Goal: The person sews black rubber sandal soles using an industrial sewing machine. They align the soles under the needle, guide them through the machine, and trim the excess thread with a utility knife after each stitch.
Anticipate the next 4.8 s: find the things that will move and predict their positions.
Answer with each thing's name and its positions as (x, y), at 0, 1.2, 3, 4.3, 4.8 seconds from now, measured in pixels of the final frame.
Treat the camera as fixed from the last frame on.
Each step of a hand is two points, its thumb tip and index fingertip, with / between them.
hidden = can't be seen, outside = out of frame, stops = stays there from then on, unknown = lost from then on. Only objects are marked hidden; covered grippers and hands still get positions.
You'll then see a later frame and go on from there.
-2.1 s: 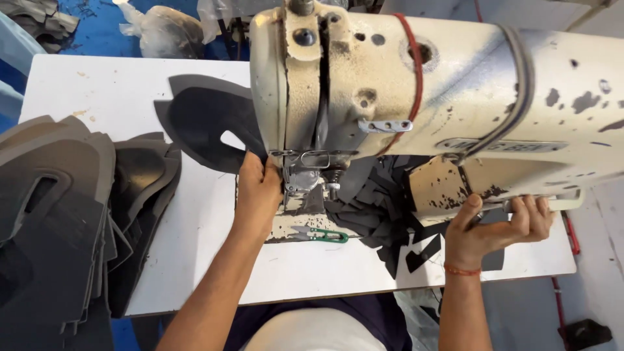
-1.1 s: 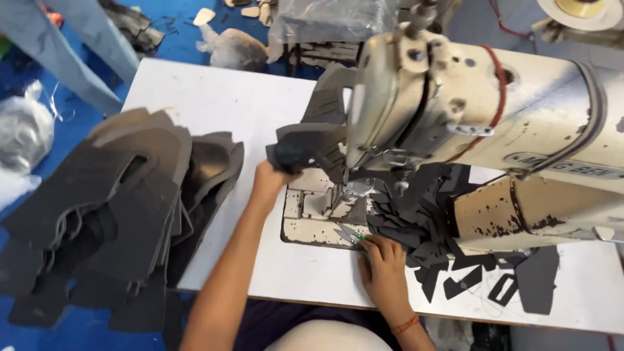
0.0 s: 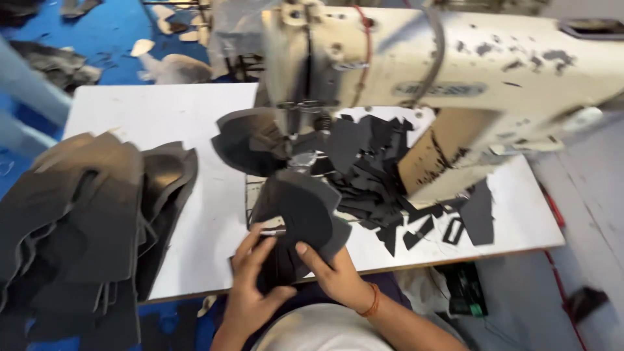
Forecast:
black shoe upper with grey rim: (297, 222) (280, 226) (389, 250) (333, 230) (333, 235)
small black lining piece: hidden (385, 195) hidden (330, 283) (324, 281)
left hand: (292, 285)/(271, 241) (282, 249)/(278, 243) unknown
right hand: (302, 248)/(296, 229) (403, 194)/(400, 180) (337, 297)/(336, 288) (344, 285)/(349, 273) (341, 272)/(346, 263)

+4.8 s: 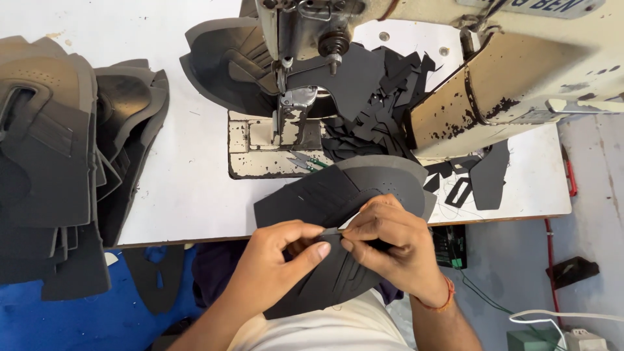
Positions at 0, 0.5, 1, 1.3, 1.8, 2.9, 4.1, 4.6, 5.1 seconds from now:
black shoe upper with grey rim: (341, 213) (316, 96) (221, 22) (240, 1) (255, 40) (228, 46) outside outside outside
small black lining piece: (324, 255) (303, 159) (279, 131) (283, 122) (283, 131) (278, 119) (273, 91) (290, 116) (290, 115)
left hand: (326, 247)/(327, 240) (312, 165)/(307, 159) (282, 112)/(284, 112) (282, 109)/(283, 107) (284, 113)/(283, 103) (280, 108)/(277, 104) (276, 81)/(276, 75) (283, 100)/(270, 108) (273, 88)/(270, 94)
right hand: (345, 248)/(351, 238) (330, 169)/(330, 144) (305, 120)/(299, 98) (306, 115)/(301, 94) (388, 122)/(392, 108) (290, 147)/(302, 125) (299, 95)/(312, 102) (306, 142)/(308, 115) (304, 137)/(304, 111)

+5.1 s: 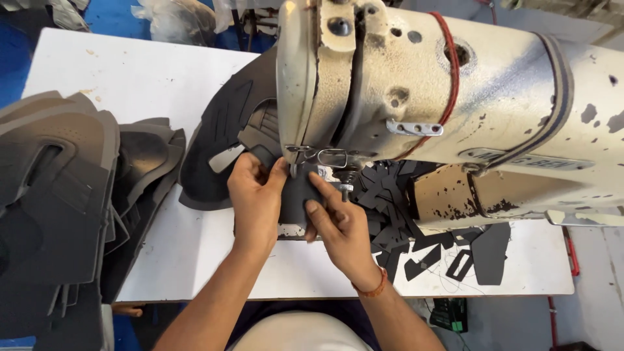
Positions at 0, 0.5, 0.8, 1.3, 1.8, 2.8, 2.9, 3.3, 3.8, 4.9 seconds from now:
black shoe upper with grey rim: hidden hidden hidden (237, 110) (213, 137) (209, 345) (218, 341) (221, 341) (163, 348) (139, 339)
black shoe upper with grey rim: (237, 132) (224, 141) (184, 170) (208, 261) stops
green thread snips: hidden hidden (328, 235) (317, 232) (321, 248) (291, 271) (288, 268) (259, 242) (272, 246) (307, 241)
small black lining piece: (297, 195) (301, 190) (310, 194) (318, 193) stops
left hand: (282, 158)/(279, 163) (291, 153)/(286, 155) (298, 225)/(285, 201) (234, 148)/(248, 130) (204, 195)/(217, 177) (183, 229)/(188, 207) (187, 241)/(186, 225) (196, 258)/(188, 253) (34, 274)/(26, 288) (186, 264)/(159, 254)
right hand: (310, 206)/(311, 177) (315, 200)/(320, 171) (340, 246)/(346, 224) (319, 242)/(323, 224) (320, 255)/(320, 241) (298, 246)/(289, 261) (279, 243)/(271, 259) (261, 224)/(252, 247) (275, 229)/(266, 247) (312, 246)/(317, 236)

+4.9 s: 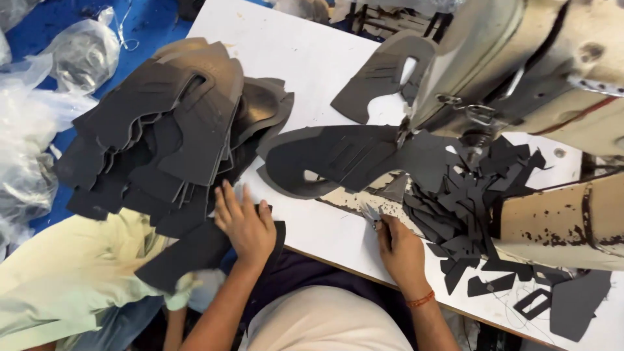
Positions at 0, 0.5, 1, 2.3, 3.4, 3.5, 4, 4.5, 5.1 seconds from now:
black shoe upper with grey rim: (210, 249) (239, 249) (46, 178) hidden hidden hidden hidden hidden hidden
black shoe upper with grey rim: (331, 159) (331, 159) (331, 159) (331, 159) (384, 190) (378, 187) (363, 192) (363, 177) (352, 171)
black shoe upper with grey rim: (185, 102) (185, 102) (185, 102) (179, 104) (209, 94) stops
green thread snips: (374, 218) (383, 219) (387, 218) (381, 223) (411, 233) stops
small black lining piece: (424, 158) (424, 158) (424, 158) (424, 158) (427, 168) (424, 162) (405, 179) (416, 158) (414, 163)
left hand: (262, 201)/(244, 184) (237, 178)/(217, 201) outside/(75, 3) (215, 141)/(189, 97) (400, 157)/(384, 155) (403, 151)/(391, 148) (393, 151)/(388, 157) (398, 139)/(397, 133) (407, 121)/(405, 103)
right hand: (377, 225)/(383, 219) (385, 225)/(388, 218) (388, 225)/(392, 217) (388, 228)/(387, 220) (416, 184)/(425, 162) (413, 183)/(421, 160) (409, 178)/(415, 157) (410, 180)/(414, 162) (409, 172)/(410, 167)

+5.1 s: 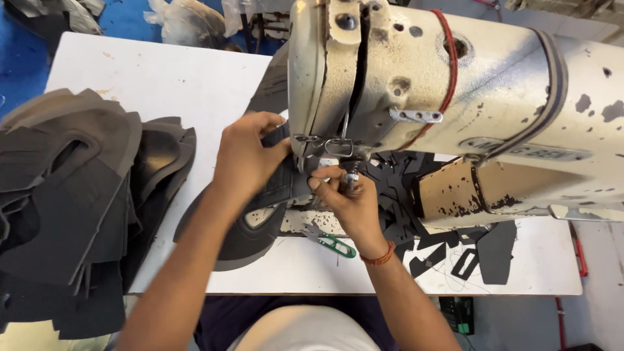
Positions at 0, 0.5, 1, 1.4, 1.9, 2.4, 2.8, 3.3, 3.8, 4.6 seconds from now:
black shoe upper with grey rim: (249, 205) (240, 193) (220, 164) (251, 109) (238, 107) (245, 105) (234, 115) (254, 144) stops
black shoe upper with grey rim: (70, 171) (70, 171) (70, 171) (70, 171) (70, 171) (70, 171) (70, 171) (70, 162) (212, 219) (316, 272)
green thread snips: (331, 242) (331, 242) (331, 242) (331, 242) (331, 242) (331, 242) (325, 238) (326, 235) (315, 223) (315, 223)
left hand: (289, 141)/(281, 123) (294, 200)/(294, 204) (296, 175)/(296, 186) (294, 153)/(297, 157) (293, 153)/(300, 154) (252, 148)/(243, 142) (234, 141)/(228, 120) (139, 183)/(95, 151) (264, 277)/(243, 244) (282, 306)/(278, 293)
right hand: (313, 183)/(313, 178) (310, 188)/(311, 182) (309, 187)/(312, 181) (300, 206)/(310, 172) (517, 208)/(551, 220) (511, 224)/(556, 232) (329, 255)/(331, 244) (336, 252)/(338, 241) (309, 293)/(319, 250) (386, 194)/(375, 186)

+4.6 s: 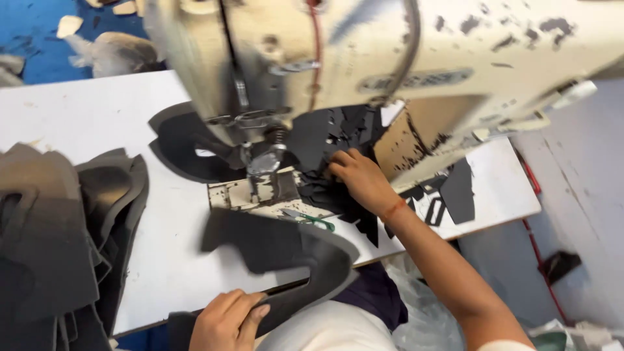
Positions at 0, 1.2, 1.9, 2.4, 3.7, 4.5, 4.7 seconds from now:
black shoe upper with grey rim: (283, 261) (299, 255) (290, 257) (286, 261) (202, 160) (212, 174) (212, 174)
small black lining piece: (330, 168) (296, 287) (295, 298) (295, 311) (255, 200) (259, 199) (260, 193)
left hand: (262, 305)/(257, 294) (289, 276)/(287, 255) (294, 293)/(291, 274) (295, 298)/(298, 286) (248, 170)/(251, 169) stops
right hand: (343, 176)/(331, 172) (314, 275)/(307, 252) (314, 283)/(317, 269) (315, 286)/(314, 272) (267, 177)/(257, 159) (446, 152)/(463, 156) (285, 214)/(288, 181)

